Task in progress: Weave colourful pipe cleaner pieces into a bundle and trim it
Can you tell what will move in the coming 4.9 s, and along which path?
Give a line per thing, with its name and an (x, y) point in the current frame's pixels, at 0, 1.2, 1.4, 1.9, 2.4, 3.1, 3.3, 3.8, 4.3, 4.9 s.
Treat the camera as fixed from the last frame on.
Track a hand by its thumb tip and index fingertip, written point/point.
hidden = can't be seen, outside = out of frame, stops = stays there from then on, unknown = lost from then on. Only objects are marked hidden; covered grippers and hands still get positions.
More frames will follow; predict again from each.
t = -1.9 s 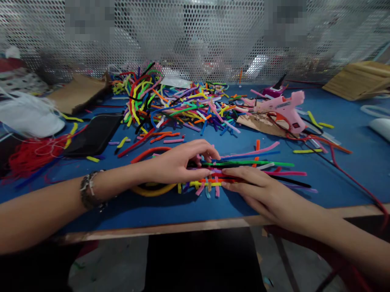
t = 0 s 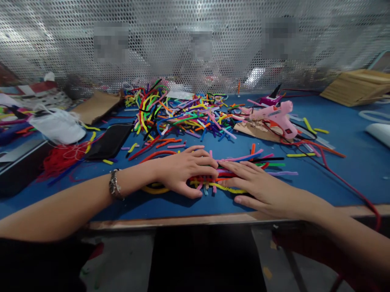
woven multicoloured pipe cleaner bundle: (211, 176) (208, 174) (204, 174) (198, 172) (194, 171) (196, 170) (197, 149) (202, 115) (199, 111) (206, 120)
scissors with yellow and red handles: (152, 169) (152, 169) (152, 169) (154, 172) (126, 153) (94, 177) stops
left hand: (201, 195)/(216, 181) (204, 183)/(214, 173) (201, 161)/(213, 155) (169, 196)/(181, 155) (149, 162)/(159, 129) (187, 182)/(188, 172) (196, 153)/(197, 155) (200, 148)/(179, 91) (188, 133)/(159, 79) (171, 94)/(164, 100)
right hand: (232, 199)/(216, 186) (233, 199)/(217, 185) (234, 199)/(218, 185) (233, 199)/(216, 184) (233, 199)/(216, 184) (220, 184)/(209, 173) (213, 173)/(208, 158) (207, 137)/(208, 138) (211, 142)/(204, 137) (244, 109)/(216, 101)

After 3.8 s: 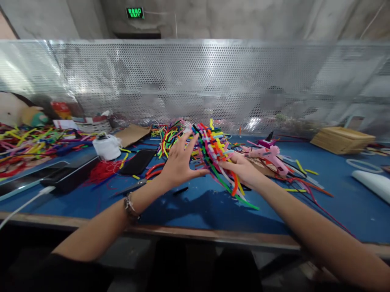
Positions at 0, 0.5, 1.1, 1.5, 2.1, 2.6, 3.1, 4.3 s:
woven multicoloured pipe cleaner bundle: (213, 150) (212, 148) (217, 153) (220, 149) (216, 147) (228, 129) (230, 146) (217, 153)
left hand: (211, 171)/(201, 135) (206, 160)/(192, 129) (200, 139)/(195, 141) (192, 131)/(196, 134) (195, 134)/(195, 142) (221, 158)/(222, 163) (223, 156)/(220, 162) (218, 165)/(220, 158)
right hand: (216, 164)/(216, 165) (219, 167)/(214, 164) (236, 150)/(222, 144) (224, 149)/(222, 151) (223, 145)/(224, 127) (241, 137)/(247, 110) (222, 156)/(224, 123) (220, 157)/(220, 149)

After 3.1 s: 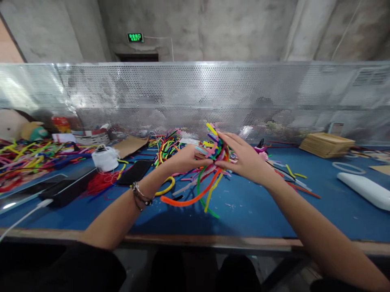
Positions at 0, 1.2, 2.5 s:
woven multicoloured pipe cleaner bundle: (218, 153) (209, 161) (218, 156)
left hand: (212, 163)/(211, 169) (209, 171)/(211, 165) (196, 160)/(196, 146)
right hand: (212, 163)/(212, 133) (211, 164)/(212, 156) (219, 159)/(223, 144)

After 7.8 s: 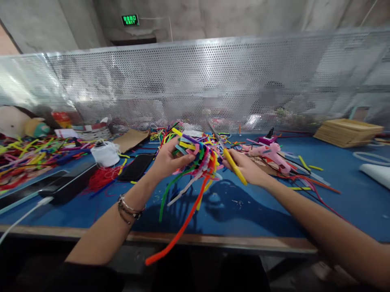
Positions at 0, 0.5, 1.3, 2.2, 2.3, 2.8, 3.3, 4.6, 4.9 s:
woven multicoloured pipe cleaner bundle: (200, 156) (196, 151) (211, 146) (210, 157) (211, 157) (212, 157) (215, 163) (208, 153) (207, 153)
scissors with yellow and red handles: (225, 152) (212, 179) stops
left hand: (199, 157)/(190, 149) (199, 148)/(196, 143) (212, 161)/(200, 131) (207, 163)/(203, 164) (207, 162)/(201, 164) (207, 161)/(201, 154) (211, 166)/(200, 168) (196, 157)/(201, 154) (196, 157)/(196, 138)
right hand: (220, 163)/(224, 164) (210, 156)/(203, 138) (219, 153)/(219, 138) (217, 159)/(212, 154) (217, 159)/(213, 156) (216, 159)/(218, 155) (218, 155)/(211, 162) (217, 159)/(213, 161) (217, 157)/(215, 156)

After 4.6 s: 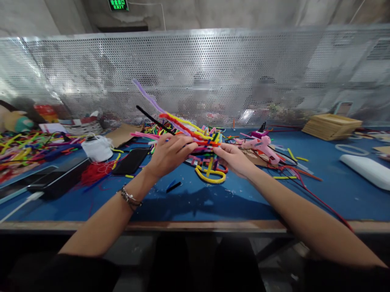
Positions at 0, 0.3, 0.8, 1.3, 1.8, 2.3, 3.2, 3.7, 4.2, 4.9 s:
woven multicoloured pipe cleaner bundle: (202, 144) (202, 144) (201, 147) (199, 151) (203, 147) (210, 145) (209, 147) (203, 184) (203, 187) (202, 188)
left hand: (190, 149)/(196, 146) (190, 149)/(190, 131) (188, 147)/(186, 129) (193, 150)/(189, 146) (198, 148)/(192, 144) (198, 152)/(193, 149) (201, 164)/(192, 141) (194, 197)/(191, 177) (196, 198)/(191, 179) (196, 198)/(191, 181)
right hand: (211, 149)/(207, 152) (211, 149)/(209, 148) (210, 150)/(205, 148) (204, 159)/(203, 146) (211, 150)/(209, 138) (223, 133)/(224, 139) (221, 137)/(217, 139) (218, 187)/(211, 189) (216, 195)/(208, 182) (213, 195)/(206, 180)

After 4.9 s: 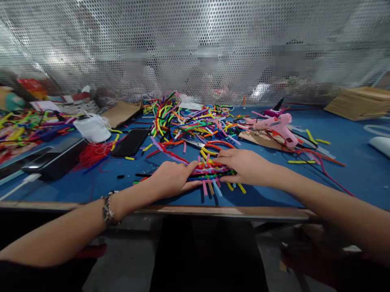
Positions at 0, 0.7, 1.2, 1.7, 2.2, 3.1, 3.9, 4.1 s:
woven multicoloured pipe cleaner bundle: (207, 172) (210, 165) (207, 138) (202, 124) (180, 124) (171, 119) (186, 134) (190, 138)
scissors with yellow and red handles: (207, 149) (207, 149) (207, 149) (207, 149) (212, 148) (226, 114) (237, 131) hidden
left hand: (201, 182)/(195, 165) (194, 178)/(189, 156) (187, 149)/(191, 127) (178, 116)/(162, 86) (185, 127)/(188, 129) (173, 123)/(180, 123) unknown
right hand: (220, 179)/(212, 163) (234, 169)/(223, 142) (230, 147)/(232, 147) (220, 142)/(223, 137) (213, 145)/(207, 147) (228, 134)/(227, 134) (238, 151)/(225, 140) unknown

